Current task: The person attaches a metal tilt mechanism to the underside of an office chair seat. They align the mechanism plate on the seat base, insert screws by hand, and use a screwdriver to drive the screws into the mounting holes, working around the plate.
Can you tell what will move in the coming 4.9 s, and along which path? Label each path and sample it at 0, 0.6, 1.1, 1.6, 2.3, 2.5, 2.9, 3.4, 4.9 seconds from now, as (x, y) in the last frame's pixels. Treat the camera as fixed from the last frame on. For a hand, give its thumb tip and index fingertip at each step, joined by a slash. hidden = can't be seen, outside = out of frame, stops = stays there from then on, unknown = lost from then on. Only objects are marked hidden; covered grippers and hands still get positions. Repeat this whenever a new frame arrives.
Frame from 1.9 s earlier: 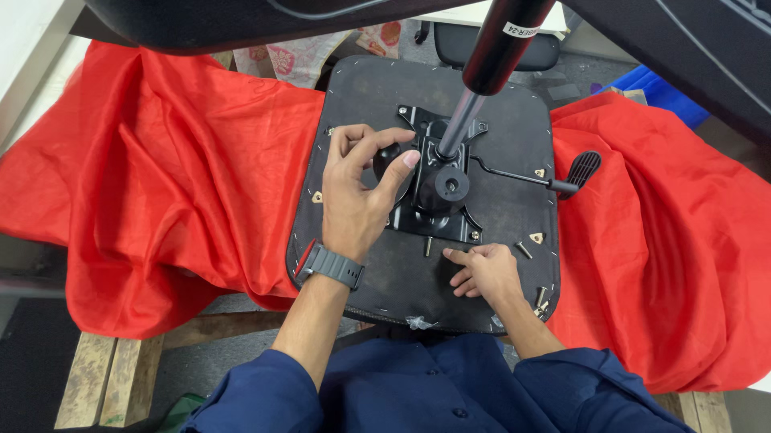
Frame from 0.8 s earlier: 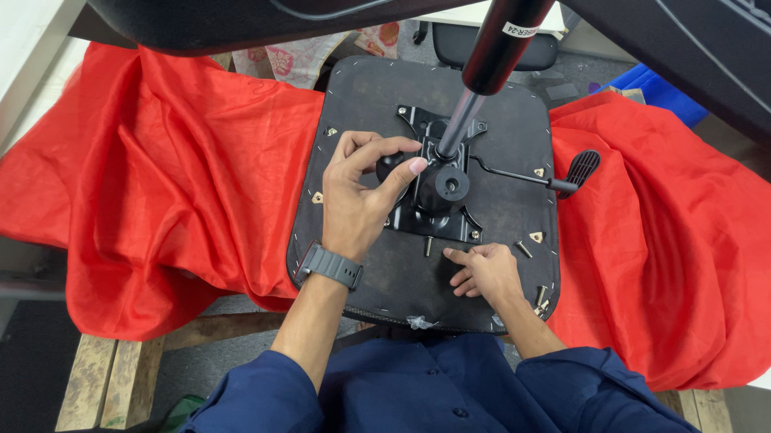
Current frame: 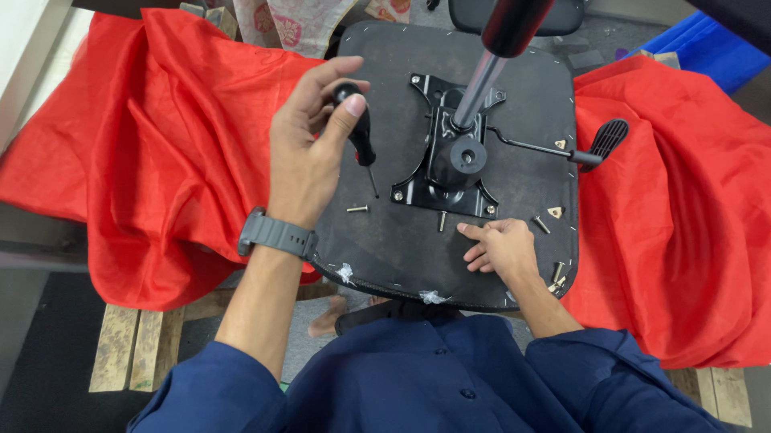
black-handled screwdriver: (359, 135) (386, 195) (433, 217) (553, 198) (588, 200) (588, 199) (579, 200) (571, 173) (568, 180)
left hand: (360, 99)/(356, 64) (370, 133)/(366, 127) (400, 170)/(407, 157) (373, 217)/(368, 197) (376, 205)/(372, 202) stops
right hand: (463, 226)/(473, 245) (425, 200)/(419, 189) (424, 220)/(424, 192) (536, 198)/(575, 177) (576, 194)/(630, 182) (579, 194)/(631, 183) (564, 201)/(625, 177) (589, 147)/(605, 133) (624, 123)/(617, 128)

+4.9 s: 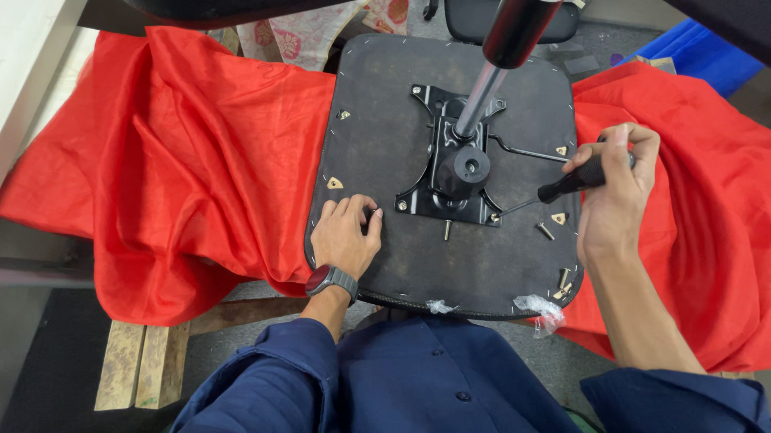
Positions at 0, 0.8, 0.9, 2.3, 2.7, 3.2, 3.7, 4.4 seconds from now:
black-handled screwdriver: (569, 184) (569, 188) (566, 184) (548, 177) (573, 189) (562, 173) (566, 184) (558, 177)
right hand: (622, 127)/(616, 132) (593, 127)/(598, 151) (603, 123)/(594, 135) (561, 152)/(558, 146) (585, 144)/(611, 159) (618, 130)/(592, 124) (571, 142)/(612, 155) (589, 138)/(579, 139)

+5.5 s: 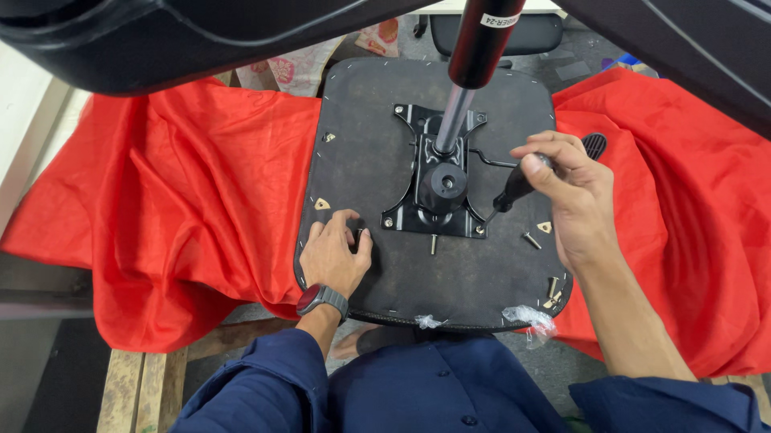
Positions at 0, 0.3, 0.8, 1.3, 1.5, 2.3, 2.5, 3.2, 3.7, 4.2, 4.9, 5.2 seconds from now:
black-handled screwdriver: (516, 188) (538, 194) (546, 201) (542, 206) (540, 200) (547, 209) (553, 208) (539, 195) (552, 223) (545, 205) (548, 217) (544, 201)
right hand: (530, 166)/(525, 161) (540, 168)/(580, 163) (547, 170)/(566, 172) (553, 173)/(553, 175) (556, 191)/(555, 167) (545, 167)/(573, 184) (562, 163)/(585, 175) (552, 172)/(550, 164) (552, 188)/(595, 215) (534, 209)/(558, 185) (527, 193)/(556, 188) (562, 179)/(563, 167)

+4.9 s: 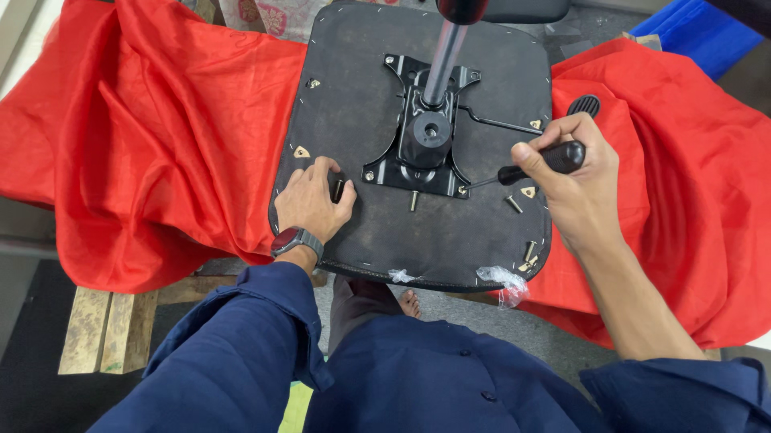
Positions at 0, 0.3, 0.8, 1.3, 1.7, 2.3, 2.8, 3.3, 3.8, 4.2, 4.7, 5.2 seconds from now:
black-handled screwdriver: (530, 168) (528, 151) (531, 157) (544, 165) (539, 177) (476, 199) (426, 196) (407, 191) (406, 194) (401, 198) (398, 195) (332, 181)
silver screw: (339, 188) (339, 188) (339, 188) (339, 188) (339, 188) (328, 193) (279, 175) (261, 201) (264, 219) (267, 225) (271, 221) (273, 224)
left hand: (348, 185)/(333, 173) (349, 184)/(333, 172) (347, 184)/(333, 174) (331, 171)/(329, 173) (317, 174)/(315, 179) (337, 196)/(321, 188) (286, 175)/(289, 156) (271, 204)/(269, 195) (271, 221)/(270, 214) (270, 228)/(270, 219) (284, 230)/(282, 215) (284, 231)/(281, 219)
right hand: (512, 142)/(541, 139) (547, 127)/(550, 117) (529, 114)/(556, 128) (573, 109)/(583, 143) (535, 159)/(558, 152) (476, 183)/(502, 176) (427, 178)/(449, 170) (408, 172)/(430, 167) (406, 178)/(426, 168) (398, 182)/(417, 173) (400, 180)/(416, 169) (328, 175)/(344, 156)

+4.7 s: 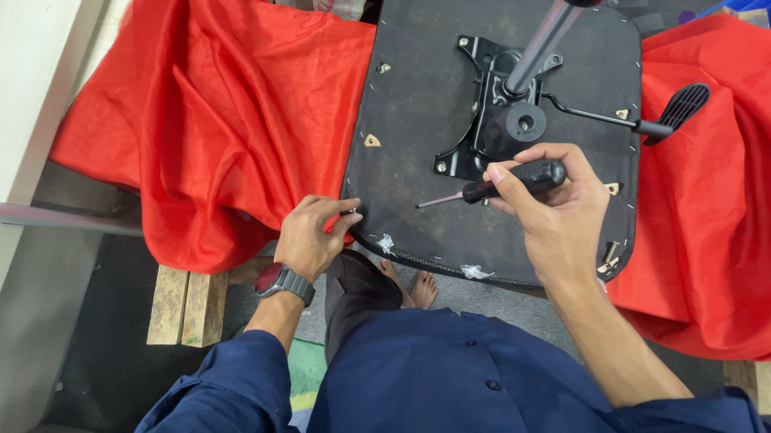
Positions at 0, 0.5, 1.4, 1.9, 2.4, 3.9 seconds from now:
black-handled screwdriver: (496, 186) (432, 173) (385, 169) (356, 165) (372, 167) (430, 142)
right hand: (500, 170)/(517, 158) (428, 167)/(445, 146) (355, 150)/(379, 131) (339, 171)/(344, 138) (343, 151)/(368, 137) (416, 109)/(439, 103)

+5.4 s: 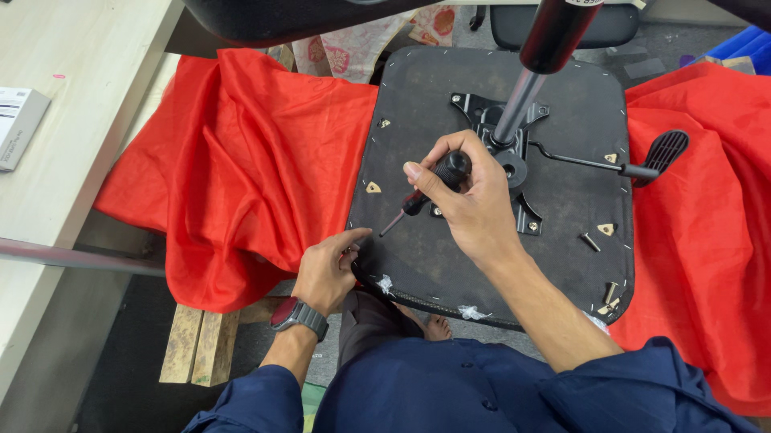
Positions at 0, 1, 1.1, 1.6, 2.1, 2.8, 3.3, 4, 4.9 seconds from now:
black-handled screwdriver: (424, 194) (426, 202) (424, 206) (426, 212) (425, 217) (408, 224) (407, 224) (404, 220) (386, 220)
left hand: (347, 260)/(366, 233) (354, 256)/(368, 240) (353, 256)/(365, 249) (365, 263)/(357, 254) (354, 265)/(368, 256) (355, 259)/(366, 249) (364, 263)/(369, 250) (359, 265)/(374, 249) (363, 261)/(360, 246)
right hand: (409, 168)/(428, 163) (411, 177)/(430, 173) (409, 179)/(428, 175) (410, 186)/(429, 182) (408, 192)/(427, 187) (390, 202)/(409, 195) (391, 201)/(408, 195) (387, 197)/(404, 191) (366, 204)/(384, 192)

